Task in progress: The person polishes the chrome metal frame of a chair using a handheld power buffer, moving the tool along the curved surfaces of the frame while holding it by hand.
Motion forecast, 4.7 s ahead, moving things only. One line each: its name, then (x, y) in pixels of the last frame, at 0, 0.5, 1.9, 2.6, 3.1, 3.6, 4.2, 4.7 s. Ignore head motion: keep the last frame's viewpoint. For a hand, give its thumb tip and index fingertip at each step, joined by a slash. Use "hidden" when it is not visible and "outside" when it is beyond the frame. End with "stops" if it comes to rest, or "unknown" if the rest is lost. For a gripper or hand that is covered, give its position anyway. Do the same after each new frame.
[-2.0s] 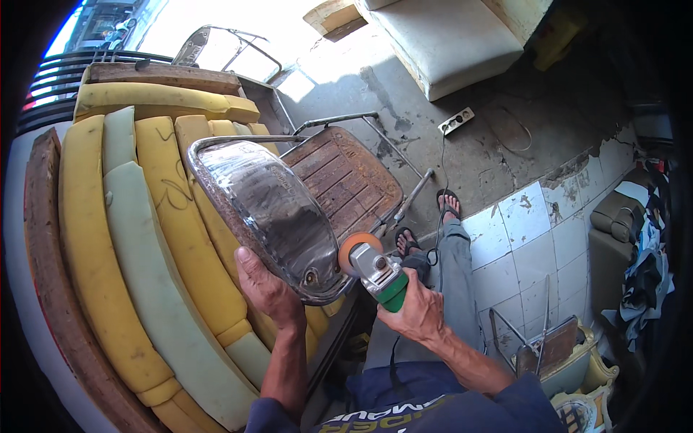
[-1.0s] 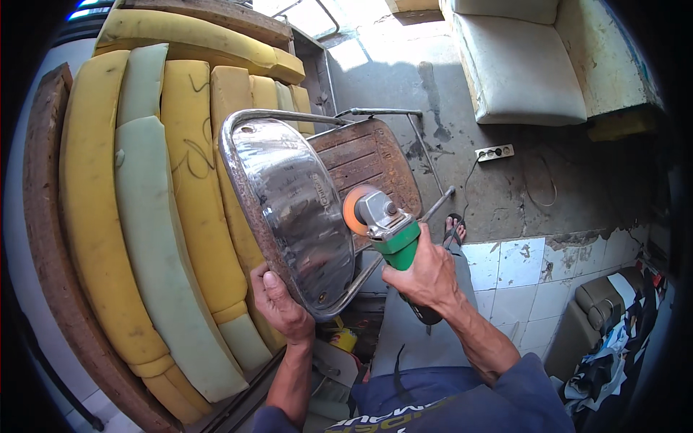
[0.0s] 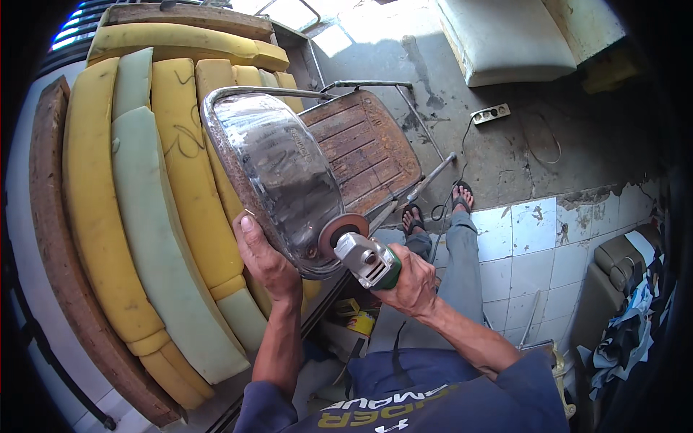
green angle grinder with buffing disc: (379, 267) (375, 269) (350, 259) (313, 163) (330, 199) (279, 96) (300, 126) (328, 180)
chrome folding chair with rusty seat: (319, 168) (324, 178) (319, 149) (322, 124) (326, 144) (320, 167) (321, 174) (320, 129)
left hand: (241, 220)/(265, 208) (241, 212)/(268, 202) (321, 236)/(337, 215) (337, 244)/(338, 231) (336, 250)/(325, 238) (339, 249)/(324, 234) (313, 245)/(328, 227) (314, 240)/(331, 224)
right hand: (373, 281)/(390, 244) (368, 278)/(388, 247) (336, 295)/(361, 232) (299, 201)/(319, 162) (324, 244)/(334, 184) (257, 94)/(276, 108) (282, 106)/(283, 138) (318, 168)/(315, 198)

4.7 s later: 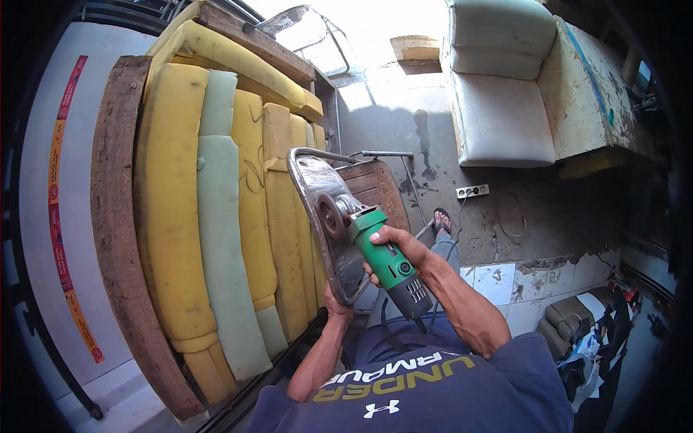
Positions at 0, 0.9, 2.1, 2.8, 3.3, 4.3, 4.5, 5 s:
green angle grinder with buffing disc: (376, 245) (382, 320) (376, 249) (349, 217) (363, 291) (367, 289) (364, 270) (343, 204)
chrome folding chair with rusty seat: (352, 193) (360, 211) (352, 200) (342, 193) (340, 208) (346, 209) (340, 208) (328, 232)
left hand: (332, 276)/(345, 265) (346, 276)/(358, 281) (348, 270)/(357, 259) (323, 272)/(339, 263) (342, 287)/(337, 271) (351, 277)/(353, 265) (334, 268)/(346, 262) (324, 274)/(337, 266)
right hand: (374, 237)/(362, 253) (376, 341)/(372, 317) (371, 268)/(373, 255) (345, 233)/(347, 222) (360, 311)/(369, 278) (361, 306)/(359, 290) (361, 280)/(356, 286) (340, 196)/(331, 216)

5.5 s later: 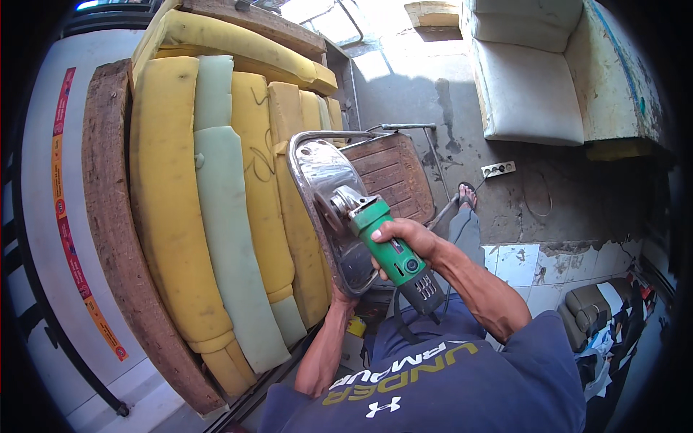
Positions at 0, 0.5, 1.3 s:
green angle grinder with buffing disc: (379, 233) (393, 291) (388, 294)
chrome folding chair with rusty seat: (361, 184) (365, 198) (372, 204)
left hand: (346, 257)/(363, 247) (352, 255)/(366, 250) (368, 261)/(373, 257)
right hand: (376, 235)/(369, 247) (389, 299)/(384, 306) (380, 313)/(380, 302)

